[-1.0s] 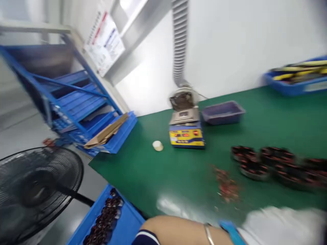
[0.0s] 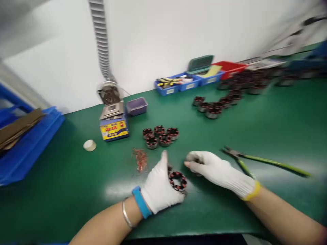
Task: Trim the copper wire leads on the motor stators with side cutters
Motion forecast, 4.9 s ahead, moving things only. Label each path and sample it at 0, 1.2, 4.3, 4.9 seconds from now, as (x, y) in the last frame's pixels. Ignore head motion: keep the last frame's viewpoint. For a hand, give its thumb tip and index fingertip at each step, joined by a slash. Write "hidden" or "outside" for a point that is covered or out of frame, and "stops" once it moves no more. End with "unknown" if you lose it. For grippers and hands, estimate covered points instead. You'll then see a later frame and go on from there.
copper-wound motor stator: (177, 181) (184, 183) hidden hidden
left hand: (190, 195)/(167, 151) (188, 193)/(174, 155) unknown

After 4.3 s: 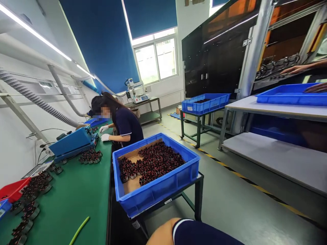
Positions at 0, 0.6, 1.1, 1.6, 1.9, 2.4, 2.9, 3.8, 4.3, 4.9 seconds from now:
green-handled side cutters: (79, 232) (79, 232) (79, 232) (79, 232) (79, 232) outside outside outside outside outside
copper-wound motor stator: hidden hidden outside hidden hidden hidden hidden hidden hidden (29, 217)

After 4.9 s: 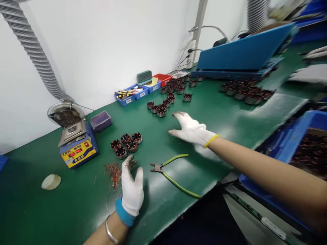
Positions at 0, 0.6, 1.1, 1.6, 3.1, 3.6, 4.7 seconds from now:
copper-wound motor stator: (131, 146) (140, 168) (151, 181) (151, 178) (158, 182) (156, 182) (156, 189)
left hand: (139, 166)/(132, 157) (146, 170)/(130, 157) (158, 195)/(138, 157) (156, 185)/(138, 155) (157, 189)/(143, 155) (158, 188)/(144, 156) (158, 184)/(158, 186)
right hand: (171, 131)/(174, 116) (151, 171)/(142, 156) (165, 178)/(161, 167) (157, 170)/(162, 173) (165, 179)/(160, 160) (165, 181)/(163, 182) (160, 181)/(165, 187)

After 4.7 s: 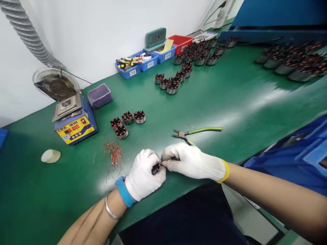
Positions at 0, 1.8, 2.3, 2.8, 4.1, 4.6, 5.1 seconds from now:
green-handled side cutters: (194, 135) (194, 135) (194, 135) (194, 135) (189, 136) (187, 181) (184, 176)
copper-wound motor stator: (156, 168) hidden hidden (154, 171) (146, 161) stops

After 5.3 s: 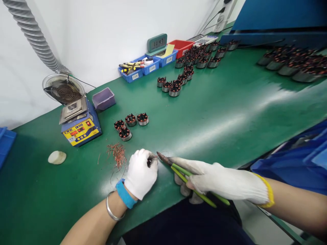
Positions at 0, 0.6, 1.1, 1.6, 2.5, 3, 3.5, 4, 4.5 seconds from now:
green-handled side cutters: (189, 177) (187, 177) (175, 162) (180, 156) (180, 157) (193, 133) stops
copper-wound motor stator: (150, 162) (150, 162) (147, 167) (179, 119) (201, 73) stops
copper-wound motor stator: (143, 119) (143, 119) (143, 119) (143, 119) (142, 144) (156, 164) (156, 164) (158, 166) (160, 167)
left hand: (152, 160)/(153, 163) (152, 160)/(154, 163) (130, 149)/(132, 140) (131, 147)/(128, 138) (148, 147)/(134, 133) (162, 174)/(147, 140) (163, 171)/(148, 138) (161, 173)/(144, 136) (164, 175)/(153, 138)
right hand: (185, 188)/(165, 158) (187, 190)/(163, 160) (175, 169)/(163, 148) (176, 127)/(178, 119) (184, 160)/(173, 143) (169, 165)/(169, 164) (171, 167)/(174, 171) (161, 151)/(163, 156) (165, 179)/(162, 155)

